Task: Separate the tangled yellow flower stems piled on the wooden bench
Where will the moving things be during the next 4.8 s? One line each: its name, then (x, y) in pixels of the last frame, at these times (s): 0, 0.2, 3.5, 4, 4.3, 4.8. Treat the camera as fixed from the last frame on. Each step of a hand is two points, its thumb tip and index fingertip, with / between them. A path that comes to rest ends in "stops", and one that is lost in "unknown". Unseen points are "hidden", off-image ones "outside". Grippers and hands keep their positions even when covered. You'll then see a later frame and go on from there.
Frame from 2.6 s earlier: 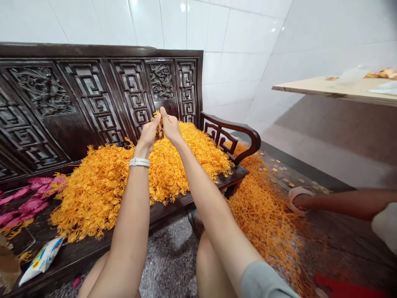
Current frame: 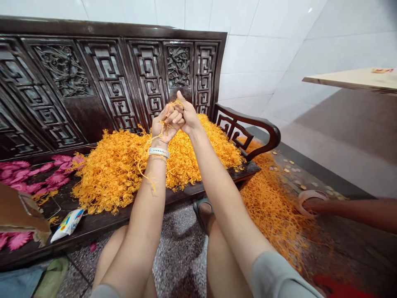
yellow flower stem: hidden hidden hidden (137, 76) (155, 115) (167, 117)
left hand: (162, 104)/(165, 115) (152, 101)/(160, 110) unknown

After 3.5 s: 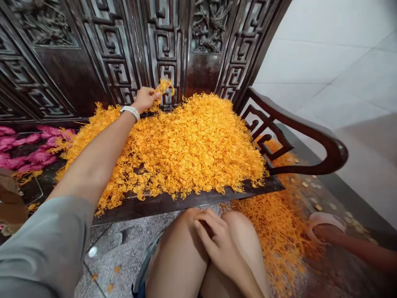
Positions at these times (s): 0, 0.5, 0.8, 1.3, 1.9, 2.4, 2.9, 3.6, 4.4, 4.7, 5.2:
yellow flower stem: hidden (136, 18) (161, 95) (179, 103) (175, 136) (166, 139) (175, 141) (178, 120) (160, 100) (170, 120) (184, 130)
right hand: (197, 221)/(194, 227) (173, 150)/(177, 141) (181, 141)/(183, 143) (197, 130)/(194, 133) (207, 129)/(210, 125) (182, 137)/(187, 134) (189, 129)/(186, 129) (197, 133)/(191, 135) (183, 138)/(190, 129) (196, 132)/(198, 133) (188, 136)/(192, 128)

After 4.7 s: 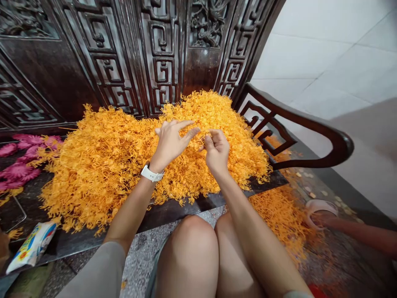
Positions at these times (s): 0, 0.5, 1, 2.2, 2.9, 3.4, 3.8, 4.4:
yellow flower stem: (174, 121) (191, 132) (191, 132) (196, 153) (179, 118) (191, 131) (171, 127) (157, 110)
left hand: (199, 131)/(195, 124) (194, 134)/(197, 134) (200, 136)/(202, 126) (206, 132)/(201, 139) (182, 107)/(186, 102) (204, 127)/(199, 123) (177, 119)/(177, 120) (177, 116)/(170, 106)
right hand: (205, 133)/(206, 134) (197, 139)/(199, 129) (202, 136)/(200, 140) (204, 130)/(195, 146) unknown

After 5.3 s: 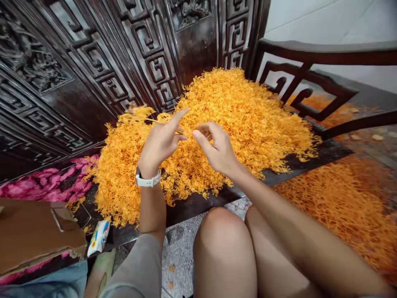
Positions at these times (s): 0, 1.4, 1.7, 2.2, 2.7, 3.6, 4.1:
yellow flower stem: (155, 121) (156, 123) (212, 136) (206, 136) (201, 147) (224, 142) (212, 154)
left hand: (180, 135)/(189, 116) (173, 134)/(159, 148) (215, 153)/(212, 155) unknown
right hand: (194, 131)/(197, 130) (206, 115)/(212, 123) (210, 122)/(208, 128) (208, 117)/(206, 130) (198, 122)/(216, 140) unknown

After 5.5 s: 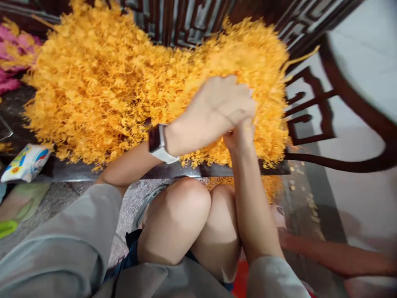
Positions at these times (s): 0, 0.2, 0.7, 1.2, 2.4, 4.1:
yellow flower stem: (261, 83) (240, 68) outside (199, 36) (190, 53) (176, 4)
left hand: (246, 104)/(237, 113) (242, 96)/(229, 106) outside (255, 42)/(234, 65) (210, 62)/(205, 62) (194, 10)/(192, 21)

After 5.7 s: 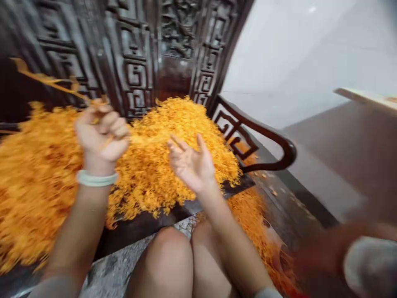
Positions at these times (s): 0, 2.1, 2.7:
yellow flower stem: (93, 106) (151, 139) (104, 109)
left hand: (47, 89)/(84, 114) (155, 135)/(159, 141) (139, 111)/(139, 114)
right hand: (185, 140)/(163, 154) (163, 149)/(166, 149) (182, 135)/(173, 135)

